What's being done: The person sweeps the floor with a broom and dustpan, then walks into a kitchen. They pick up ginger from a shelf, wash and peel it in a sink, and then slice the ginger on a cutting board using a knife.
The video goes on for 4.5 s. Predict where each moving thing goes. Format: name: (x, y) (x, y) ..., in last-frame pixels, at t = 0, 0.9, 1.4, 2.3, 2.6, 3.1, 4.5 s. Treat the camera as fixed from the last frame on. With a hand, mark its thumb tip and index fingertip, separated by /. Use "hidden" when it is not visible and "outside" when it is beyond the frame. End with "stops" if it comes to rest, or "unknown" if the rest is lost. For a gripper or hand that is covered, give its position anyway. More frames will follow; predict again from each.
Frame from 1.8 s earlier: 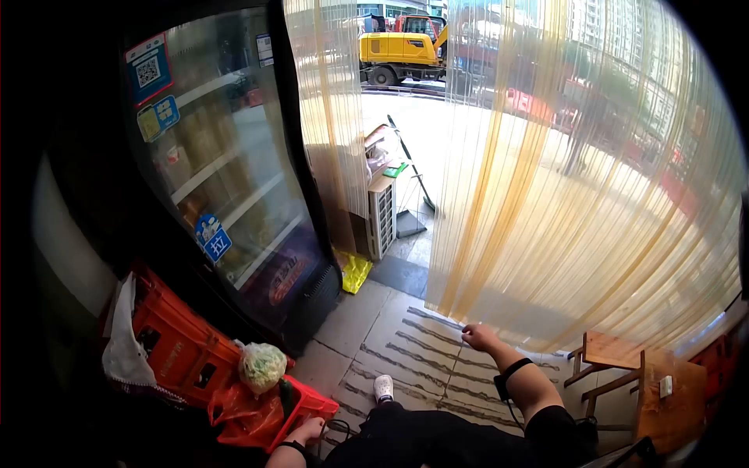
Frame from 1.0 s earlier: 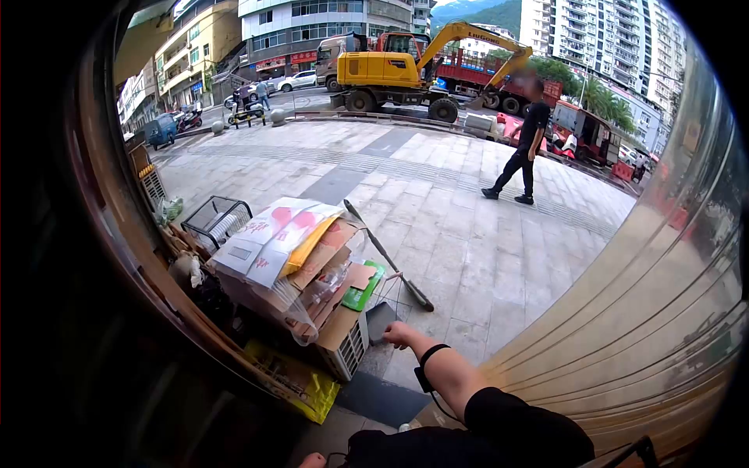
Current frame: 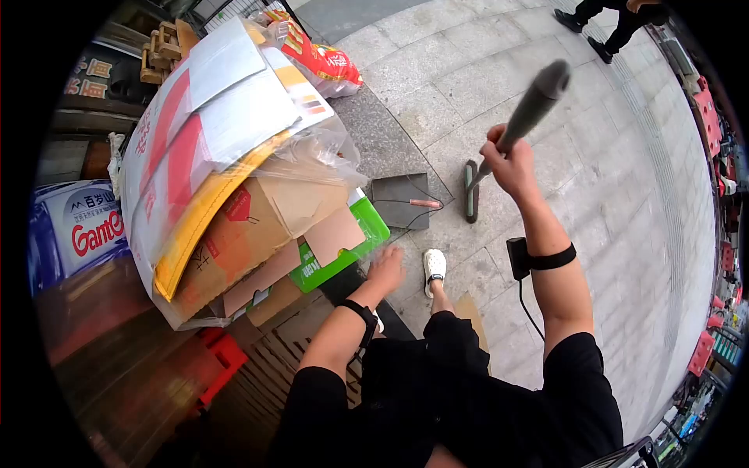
green long-handled broom: (497, 150) (491, 184) (352, 312) (213, 371) (214, 396) (195, 413) (189, 442)
dark metal dustpan with wire handle: (401, 201) (404, 260) (313, 360) (289, 437) (296, 450) (282, 462) (234, 464)
left hand: (402, 269)/(400, 249) (366, 331)/(360, 325) (282, 425)/(283, 421) outside outside outside outside
right hand: (488, 144)/(491, 140) (480, 214)/(482, 198) (304, 397)/(298, 391) (213, 419)/(215, 417) (209, 434)/(211, 433) (198, 445)/(200, 444) (186, 459)/(186, 456)

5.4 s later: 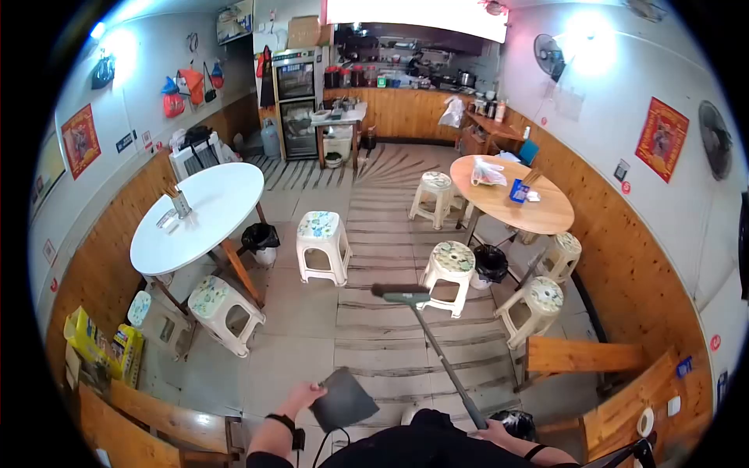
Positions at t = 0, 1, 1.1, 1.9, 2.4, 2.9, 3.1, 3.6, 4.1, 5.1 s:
green long-handled broom: (444, 360) (420, 153) (421, 149) (415, 127) (400, 115) (380, 116) stops
dark metal dustpan with wire handle: (343, 400) (381, 176) (380, 170) (366, 150) (375, 139) (379, 135) (382, 129) (399, 131) (402, 135) (396, 134)
left hand: (326, 391)/(316, 394) (375, 171)/(369, 175) (374, 165)/(369, 170) (363, 147)/(359, 152) (372, 138)/(369, 142) (383, 133)/(384, 137) (391, 126)/(393, 129) (404, 129)/(407, 131) stops
right hand: (475, 432)/(479, 431) (431, 181)/(432, 180) (429, 173)/(430, 173) (424, 130)/(425, 131) (402, 115)/(400, 117) (381, 115)/(376, 117) stops

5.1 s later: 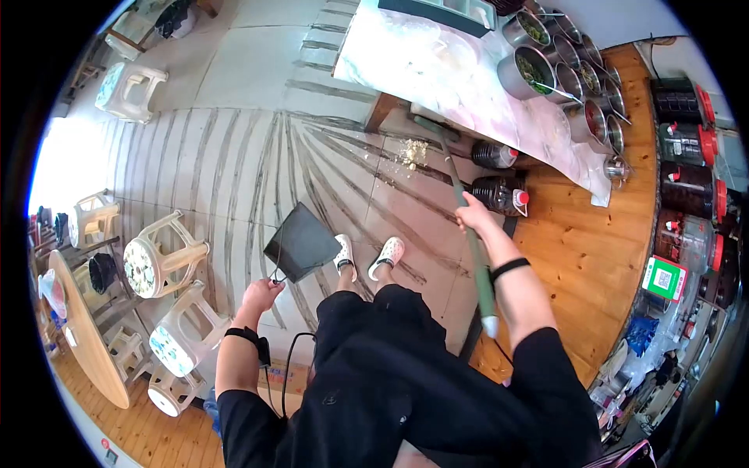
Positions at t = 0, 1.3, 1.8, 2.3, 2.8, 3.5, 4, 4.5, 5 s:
green long-handled broom: (465, 211) (507, 176) (478, 168) (488, 186) (473, 202) (363, 156) (388, 226) (320, 205) (471, 209)
dark metal dustpan with wire handle: (302, 242) (358, 235) (343, 234) (311, 237) (302, 250) (264, 261) (258, 294) (271, 309) (321, 312)
left hand: (282, 283)/(270, 288) (331, 280)/(317, 287) (329, 279)/(315, 286) (300, 279)/(287, 286) (286, 283)/(275, 291) (268, 310)/(264, 318) (263, 330)/(261, 338) (276, 350)/(276, 356) (313, 348)/(310, 355)
right hand: (457, 214)/(463, 192) (495, 170)/(483, 150) (468, 162)/(463, 148) (477, 179)/(473, 165) (474, 214)/(473, 195) (357, 157)/(358, 137) (423, 255)/(416, 230) (361, 225)/(345, 212) (531, 232)/(518, 221)

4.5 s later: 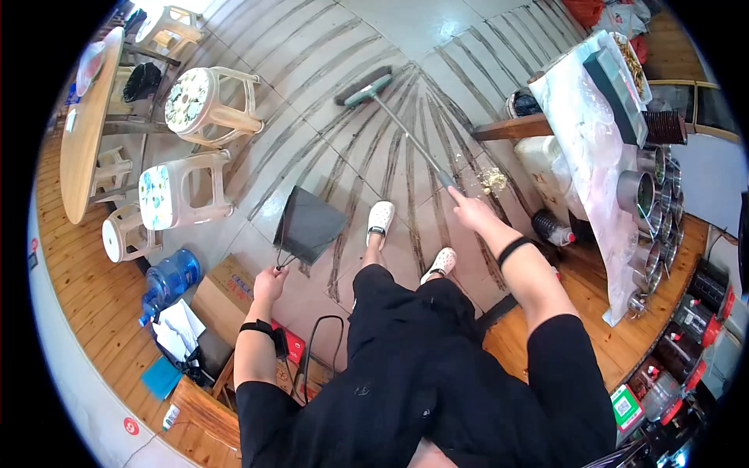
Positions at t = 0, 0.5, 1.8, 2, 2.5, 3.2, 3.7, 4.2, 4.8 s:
green long-handled broom: (435, 167) (536, 260) (528, 270) (527, 285) (550, 271) (532, 282) (527, 280) (533, 277) (509, 281)
dark metal dustpan with wire handle: (309, 225) (361, 261) (407, 194) (434, 180) (459, 181) (458, 184) (460, 183) (455, 182) (451, 180)
left hand: (286, 268)/(278, 274) (332, 291)/(320, 294) (416, 224)/(413, 207) (443, 213)/(442, 201) (475, 215)/(473, 207) (483, 216)/(479, 205) (482, 216)/(478, 205) (474, 212)/(473, 201) (464, 208)/(464, 200)
right hand: (459, 211)/(452, 189) (565, 308)/(561, 293) (529, 310)/(534, 285) (525, 335)/(534, 312) (548, 288)/(556, 276) (529, 301)/(534, 284) (527, 318)/(528, 299) (531, 306)/(537, 288) (512, 323)/(514, 304)

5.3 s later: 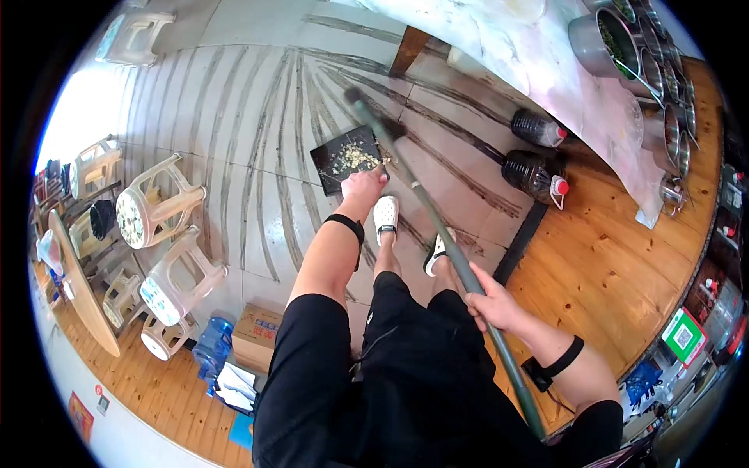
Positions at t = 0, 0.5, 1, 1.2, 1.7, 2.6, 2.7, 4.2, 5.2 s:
green long-handled broom: (456, 255) (458, 276) (452, 265) (478, 274) (487, 263) (469, 280) (439, 282) (415, 178) (494, 258)
dark metal dustpan with wire handle: (348, 160) (349, 161) (344, 165) (339, 167) (339, 172) (334, 172) (330, 172) (309, 201) (317, 221)
left hand: (382, 179)/(379, 168) (381, 182)/(377, 170) (368, 185)/(365, 173) (357, 188)/(354, 176) (364, 195)/(362, 182) (355, 199)/(355, 185) (357, 199)/(354, 184) (327, 227)/(322, 214) (320, 260)/(316, 244)
right hand: (472, 302)/(474, 267) (477, 327)/(478, 297) (471, 313)/(469, 281) (508, 336)/(506, 300) (503, 305)/(502, 272) (485, 340)/(486, 303) (461, 324)/(457, 291) (443, 214)/(425, 181) (506, 304)/(506, 270)

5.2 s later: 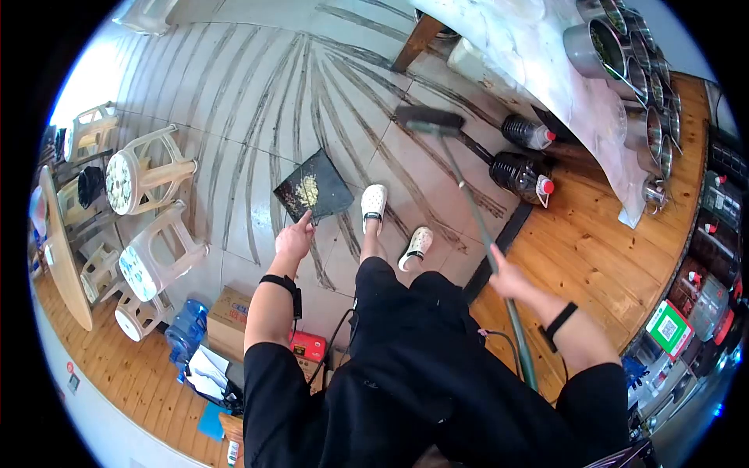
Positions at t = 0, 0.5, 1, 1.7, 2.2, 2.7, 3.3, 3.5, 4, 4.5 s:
green long-handled broom: (485, 234) (513, 244) (467, 316) (384, 212) (332, 19) outside hidden hidden hidden hidden
dark metal dustpan with wire handle: (312, 188) (339, 213) (336, 208) (284, 223) (169, 101) (133, 16) hidden hidden hidden hidden
left hand: (311, 228)/(308, 212) (347, 234)/(345, 223) (354, 228)/(352, 217) (250, 220)/(251, 207) (111, 129)/(107, 137) unknown
right hand: (496, 279)/(496, 247) (519, 279)/(522, 249) (496, 371)/(492, 337) (468, 318)/(458, 271) (381, 41)/(377, 32) outside unknown

